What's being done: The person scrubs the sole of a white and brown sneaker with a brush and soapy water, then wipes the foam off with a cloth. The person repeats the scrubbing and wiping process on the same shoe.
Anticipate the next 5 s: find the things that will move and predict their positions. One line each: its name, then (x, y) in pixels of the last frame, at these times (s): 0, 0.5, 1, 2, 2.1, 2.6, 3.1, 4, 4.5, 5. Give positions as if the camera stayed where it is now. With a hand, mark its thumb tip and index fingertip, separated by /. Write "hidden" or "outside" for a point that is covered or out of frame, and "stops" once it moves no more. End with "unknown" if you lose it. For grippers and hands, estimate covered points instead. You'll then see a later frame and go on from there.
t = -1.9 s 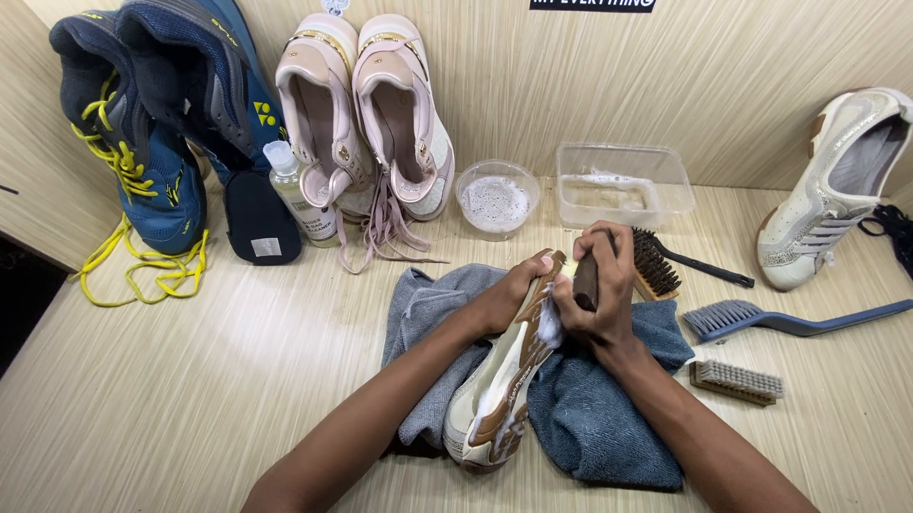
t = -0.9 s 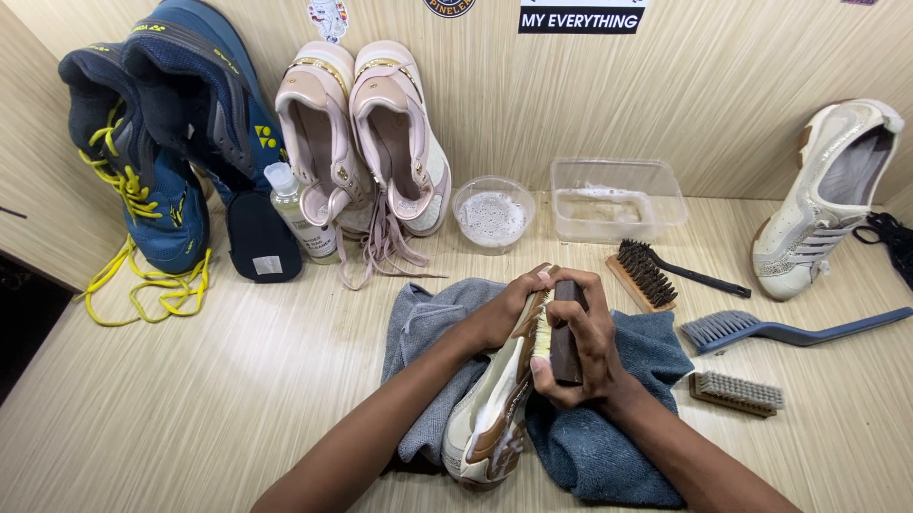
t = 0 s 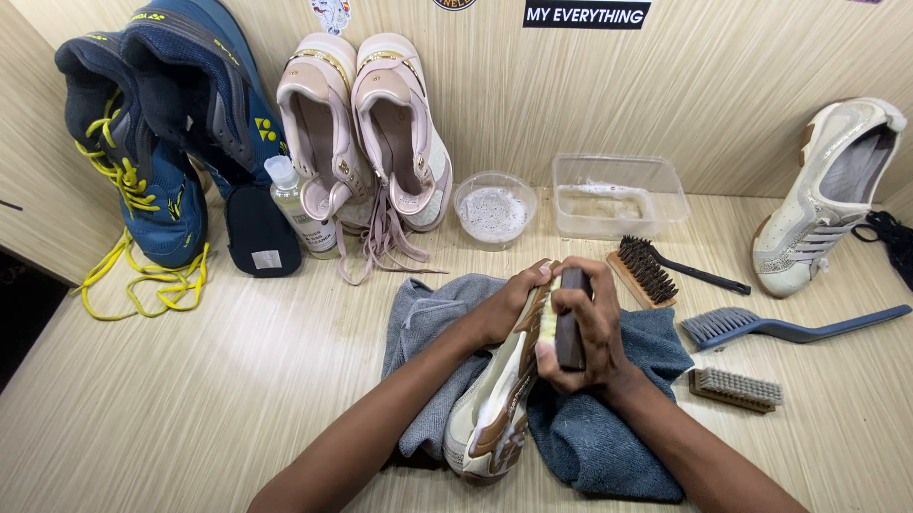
white and brown sneaker: (502, 378) (500, 381) (504, 375) (501, 378) (502, 377) (502, 379) (504, 376) (513, 365) stops
dark wooden brush with pale yellow bristles: (565, 319) (558, 320) (572, 290) (565, 316) (571, 306) (572, 321) (566, 288) (566, 260) (541, 248) (541, 248)
dark blue cloth: (606, 420) (606, 420) (606, 420) (606, 420) (606, 420) (606, 420) (606, 420) (606, 420) (604, 408) (559, 344)
left hand: (548, 266)/(551, 279) (550, 270)/(554, 284) (551, 272)/(553, 288) (548, 269)/(551, 284) (550, 267)/(552, 282) (546, 270)/(546, 284) (548, 267)/(554, 281) (531, 261)/(550, 279) (516, 252)/(543, 254) (517, 251)/(540, 256)
right hand: (533, 349)/(556, 312) (535, 346)/(556, 308) (552, 296)/(572, 273) (535, 339)/(553, 303) (542, 327)/(560, 293) (538, 336)/(553, 305) (548, 302)/(565, 273) (620, 236)/(598, 242) (589, 361)/(593, 331) (548, 271)/(560, 268)

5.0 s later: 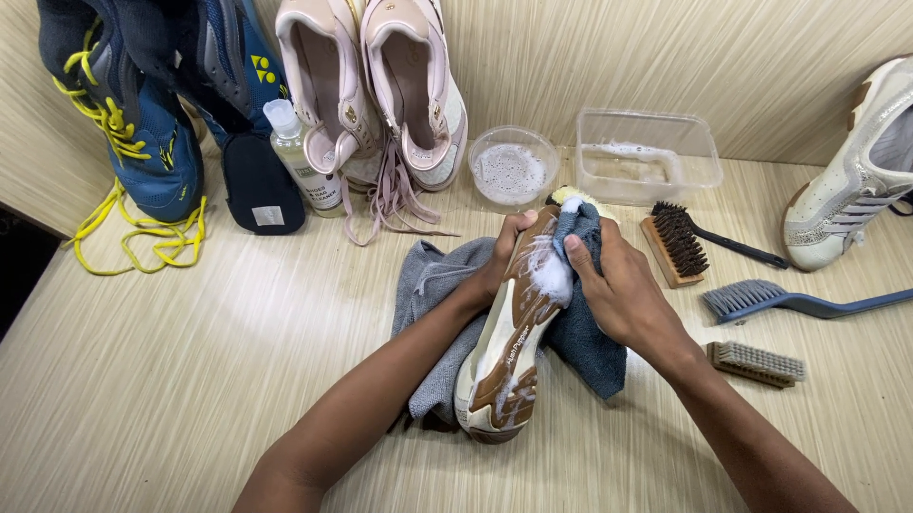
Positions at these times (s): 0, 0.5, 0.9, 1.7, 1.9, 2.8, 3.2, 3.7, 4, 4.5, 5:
dark blue cloth: (585, 313) (572, 317) (577, 309) (561, 333) (581, 315) (591, 303) (602, 339) (595, 303) (606, 337) (595, 329) (603, 304)
left hand: (532, 214)/(556, 220) (530, 210)/(561, 233) (540, 217)/(543, 251) (529, 210)/(537, 226) (522, 216)/(542, 229) (551, 213)/(581, 236) (530, 203)/(558, 221) (541, 214)/(572, 224) (532, 204)/(547, 234) (545, 217)/(570, 239) (572, 238)/(589, 265)
right hand: (570, 235)/(581, 233) (542, 311)/(561, 319) (557, 239)/(582, 192) (542, 288)/(519, 256) (580, 231)/(557, 210) (586, 194)/(591, 215) (495, 307)/(518, 316) (590, 196)/(594, 231) (515, 321)/(538, 344) (588, 225)/(589, 259) (596, 185)/(601, 221)

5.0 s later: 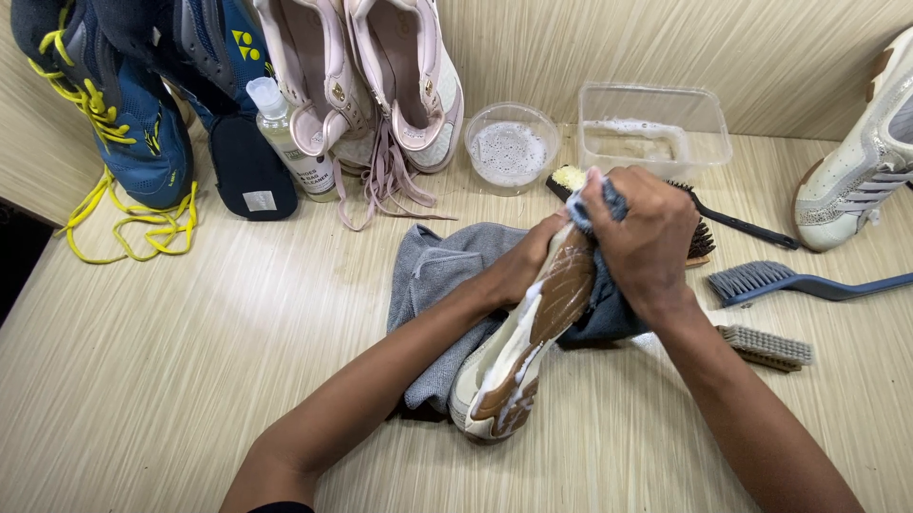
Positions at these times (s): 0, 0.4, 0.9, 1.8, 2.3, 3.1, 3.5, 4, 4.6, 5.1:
white and brown sneaker: (524, 328) (519, 340) (513, 338) (517, 325) (511, 320) (519, 321) (514, 307) (526, 331) (518, 326) (518, 328)
dark blue cloth: (602, 292) (581, 322) (582, 312) (589, 316) (602, 320) (599, 300) (615, 345) (612, 294) (589, 320) (592, 314)
left hand: (572, 223)/(590, 251) (570, 227)/(591, 241) (570, 212)/(594, 233) (544, 197)/(580, 220) (533, 191)/(558, 211) (552, 208)/(586, 213) (532, 204)/(570, 221) (563, 211)/(593, 220) (557, 213)/(588, 237) (555, 205)/(586, 217)
right hand: (597, 166)/(602, 204) (532, 244)/(553, 267) (526, 241)/(561, 254) (582, 206)/(597, 242) (536, 250)/(556, 290) (595, 181)/(595, 214) (489, 312)/(515, 329) (618, 173)/(626, 207) (553, 238)/(576, 263) (562, 230)/(576, 262)

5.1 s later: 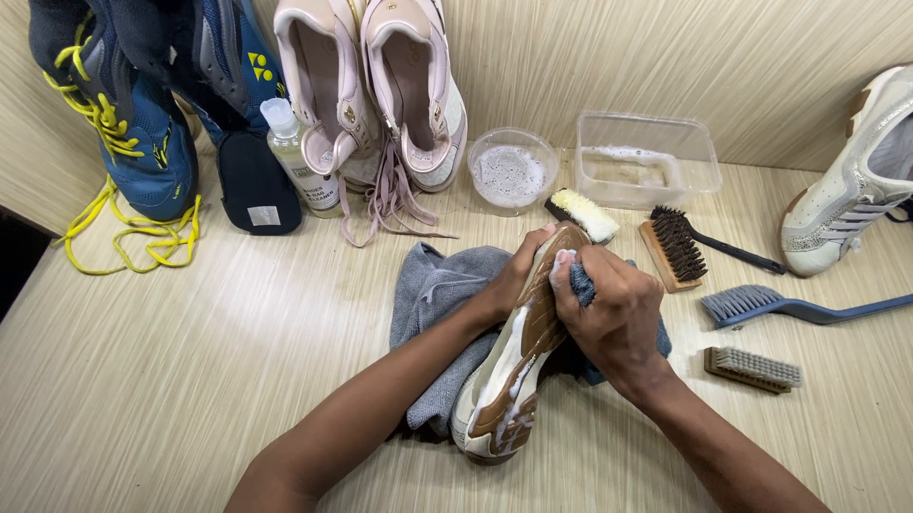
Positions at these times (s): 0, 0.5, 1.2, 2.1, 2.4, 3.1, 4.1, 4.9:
white and brown sneaker: (518, 346) (516, 348) (511, 326) (514, 309) (519, 307) (522, 316) (521, 326) (521, 335)
dark wooden brush with pale yellow bristles: (582, 217) (582, 217) (582, 217) (605, 209) (588, 221) (585, 246) (606, 262) (605, 260)
dark blue cloth: (596, 335) (605, 356) (628, 383) (622, 374) stops
left hand: (556, 227)/(585, 240) (574, 261)/(588, 244) (529, 219)/(553, 236) (505, 201)/(550, 215) (514, 204)/(566, 222) (491, 258)/(517, 254) (559, 291)/(558, 238) (563, 221)/(582, 245)
right hand: (566, 252)/(579, 283) (560, 271)/(579, 294) (491, 376)/(516, 385) (604, 221)/(626, 189) (572, 234)/(579, 191) (580, 245)/(579, 194) (583, 294)/(583, 253) (578, 278)/(588, 256)

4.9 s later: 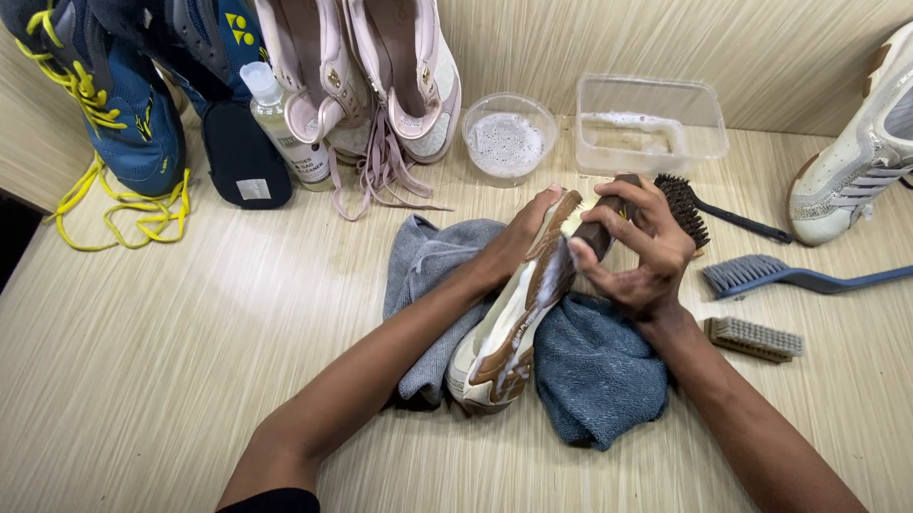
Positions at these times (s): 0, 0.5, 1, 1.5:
white and brown sneaker: (516, 304) (515, 309) (523, 299) (581, 245)
dark wooden brush with pale yellow bristles: (599, 221) (582, 248) (614, 247) (674, 233)
left hand: (559, 186)/(579, 211) (556, 187)/(574, 219) (557, 181)/(588, 193) (542, 173)/(590, 224)
right hand: (572, 242)/(582, 219) (555, 271)/(567, 253) (579, 253)/(587, 171) (655, 195)/(666, 153)

